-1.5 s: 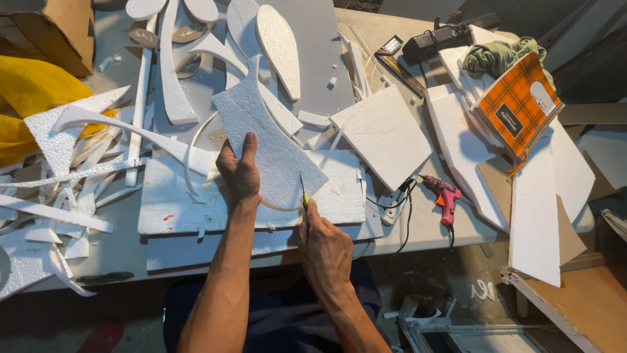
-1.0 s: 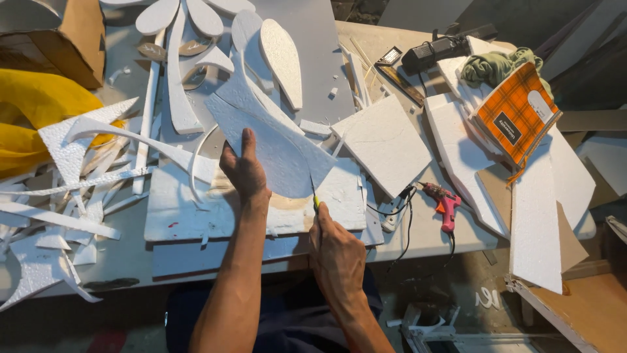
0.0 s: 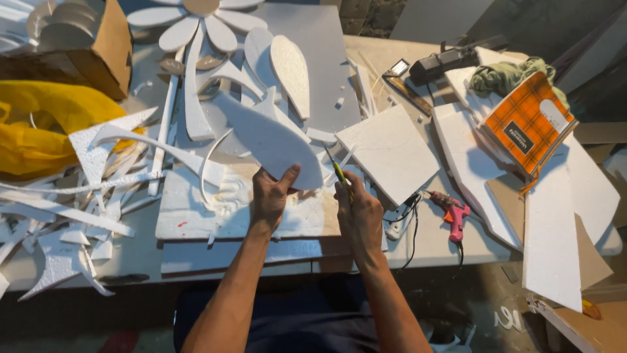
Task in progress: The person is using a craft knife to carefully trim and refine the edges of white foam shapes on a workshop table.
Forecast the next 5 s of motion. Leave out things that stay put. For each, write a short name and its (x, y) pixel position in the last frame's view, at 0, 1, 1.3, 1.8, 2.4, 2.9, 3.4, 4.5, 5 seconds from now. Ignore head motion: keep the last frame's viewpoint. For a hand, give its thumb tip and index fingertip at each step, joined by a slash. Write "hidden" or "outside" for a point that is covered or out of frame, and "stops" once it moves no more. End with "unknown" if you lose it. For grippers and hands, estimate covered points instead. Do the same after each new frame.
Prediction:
white foam petal with a flat narrow end: (271, 142) (270, 142) (269, 141) (269, 143) (260, 144) (247, 148) (255, 144) stops
yellow-green craft knife: (339, 173) (328, 180) (326, 179) (327, 188) (320, 188) (319, 202) (321, 183) (318, 192) (320, 169)
left hand: (298, 160)/(290, 153) (295, 165)/(289, 161) (295, 161)/(289, 156) (294, 159)/(286, 153) (290, 161)/(279, 152) (283, 155)/(270, 147) (289, 157)/(278, 151) (285, 156)/(272, 149) (290, 158)/(278, 151)
right hand: (338, 184)/(339, 174) (333, 192)/(330, 188) (331, 190)/(326, 187) (334, 201)/(330, 199) (323, 200)/(320, 204) (321, 218)/(317, 221) (324, 194)/(321, 190) (320, 207)/(317, 208) (327, 181)/(322, 177)

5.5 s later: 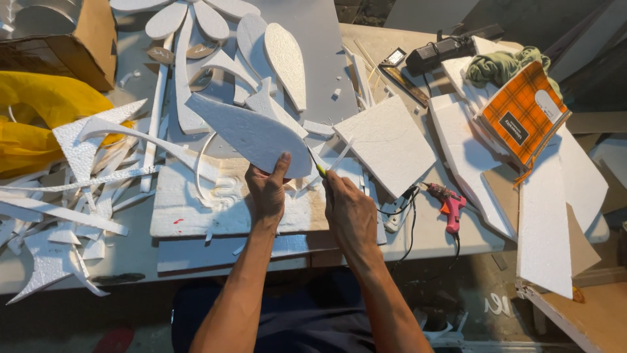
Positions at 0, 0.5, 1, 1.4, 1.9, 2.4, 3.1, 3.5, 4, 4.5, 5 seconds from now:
white foam petal with a flat narrow end: (255, 136) (256, 136) (256, 135) (248, 138) (301, 185) (301, 196) stops
yellow-green craft knife: (320, 170) (324, 178) (319, 175) (327, 179) (363, 139) (350, 120) (328, 135) stops
left hand: (287, 150)/(276, 144) (289, 152)/(279, 146) (288, 151)/(276, 144) (283, 149)/(272, 144) (277, 158)/(294, 150) (312, 173)/(311, 156) (315, 165)/(311, 159) stops
right hand: (327, 183)/(323, 177) (330, 191)/(326, 187) (320, 188)/(319, 189) (330, 192)/(327, 187) (355, 152)/(352, 139) (362, 130)/(358, 127) (349, 141)/(333, 142) (355, 140)/(340, 143) (360, 145)/(345, 144) (354, 148)/(345, 149) (352, 148)/(338, 145)

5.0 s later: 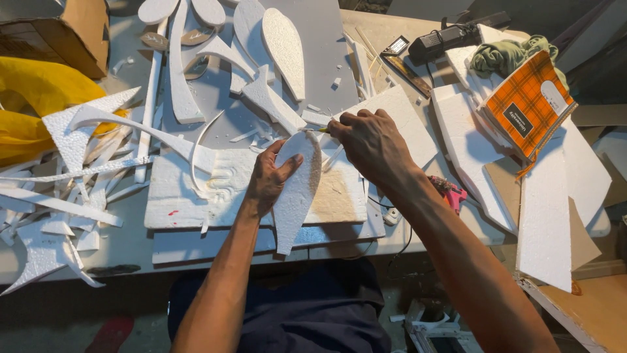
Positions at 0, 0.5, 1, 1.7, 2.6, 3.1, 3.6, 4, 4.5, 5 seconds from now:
white foam petal with a flat narrow end: (296, 189) (296, 190) (297, 191) (297, 190) (296, 190) (296, 190) (295, 188) (294, 186) (289, 173) (288, 175)
yellow-green craft knife: (324, 129) (327, 130) (325, 132) (322, 130) (329, 133) (328, 137) (328, 145) (339, 150) (326, 133) (315, 129)
left hand: (310, 156)/(308, 148) (310, 155)/(308, 150) (312, 156)/(309, 150) (309, 157)/(308, 149) (311, 154)/(309, 147) (311, 154)/(310, 148) (309, 154)/(308, 145) (305, 151)/(303, 141) (294, 135)/(292, 125) (292, 138)/(293, 127)
right hand: (348, 138)/(334, 135) (350, 136)/(337, 135) (350, 140)/(334, 136) (347, 138)/(329, 135) (353, 145)/(337, 137) (349, 154)/(335, 148) (342, 157)/(334, 158) (342, 158)/(338, 155) (328, 147)/(328, 136) (323, 138)/(315, 134)

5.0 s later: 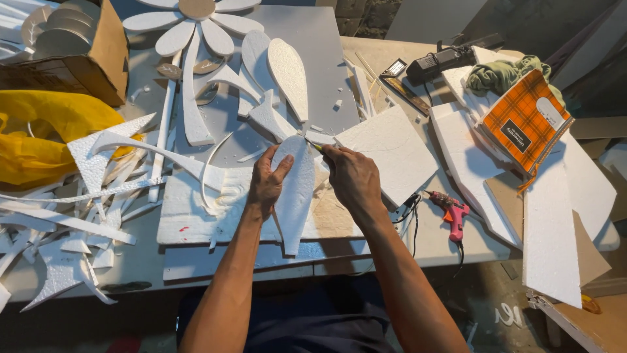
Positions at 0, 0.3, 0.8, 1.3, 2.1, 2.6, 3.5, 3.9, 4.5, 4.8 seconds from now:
white foam petal with a flat narrow end: (294, 192) (294, 192) (305, 194) (320, 168) (191, 22) (147, 45) (251, 84) (251, 84) (230, 72) (241, 77)
yellow-green craft knife: (318, 148) (317, 148) (326, 140) (358, 114) (286, 117) (218, 109) (295, 90) (345, 118) (360, 114) (348, 112)
wedge-shaped foam offcut: (272, 118) (272, 118) (272, 118) (272, 118) (272, 116) (197, 96) hidden hidden hidden hidden
long curved foam offcut with flared ends: (160, 150) (160, 150) (160, 150) (160, 150) (160, 150) (160, 150) (103, 121) (105, 183) stops
left hand: (297, 157)/(298, 147) (298, 155)/(298, 146) (321, 170)/(313, 157) (310, 182)/(305, 184) (203, 88)/(208, 91) (171, 115)/(176, 116) (123, 167)/(121, 149) (283, 151)/(267, 126) (251, 119)/(218, 106) (238, 110)/(238, 118)
right hand: (326, 156)/(319, 153) (324, 158)/(318, 155) (315, 147)/(319, 150) (340, 126)/(348, 129) (271, 143)/(291, 128) (192, 130)/(205, 119) (280, 97)/(282, 100) (344, 146)/(352, 129) (374, 129)/(378, 126) (331, 117)/(338, 122)

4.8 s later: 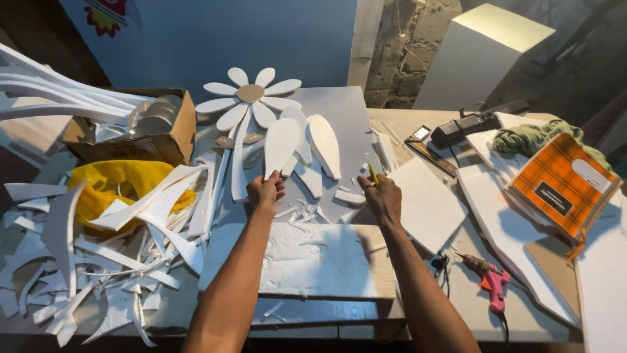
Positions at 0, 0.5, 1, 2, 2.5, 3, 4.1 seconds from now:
white foam petal with a flat narrow end: (280, 145) (260, 145) (253, 147) (283, 140) (275, 151) stops
yellow-green craft knife: (372, 174) (331, 151) (347, 142) (349, 160) (287, 171) (219, 189) (221, 183)
stacked white foam petals: (324, 144) (321, 136) (340, 119) (348, 132) (345, 154) stops
left hand: (277, 172)/(276, 179) (269, 182)/(265, 184) (267, 181)/(266, 184) (302, 176)/(295, 176) (264, 190)/(255, 180) (95, 123)/(102, 124) (41, 76)/(38, 88)
right hand: (357, 178)/(364, 182) (318, 161)/(333, 164) (324, 147)/(345, 154) (318, 169)/(353, 167) (278, 174)/(285, 176) (215, 195)/(217, 188) (216, 188)/(223, 186)

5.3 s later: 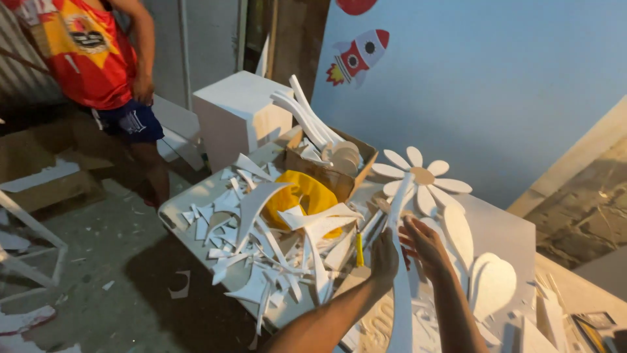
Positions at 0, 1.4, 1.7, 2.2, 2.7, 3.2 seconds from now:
long curved foam stem: (400, 255) (407, 243) (415, 251) (440, 317) (409, 343) (409, 343)
round cardboard disc: hidden (349, 150) (354, 155) (372, 206) (396, 272) (388, 271)
left hand: (386, 225)/(394, 237) (350, 158)/(348, 149) (349, 146)/(346, 145) (412, 244)/(411, 246) (417, 280)/(401, 263) (409, 279)/(395, 262)
right hand: (404, 215)/(412, 220) (400, 241)/(409, 247) (412, 239)/(403, 255) (441, 258)/(434, 273) (486, 299)/(495, 297) (425, 352)/(438, 314)

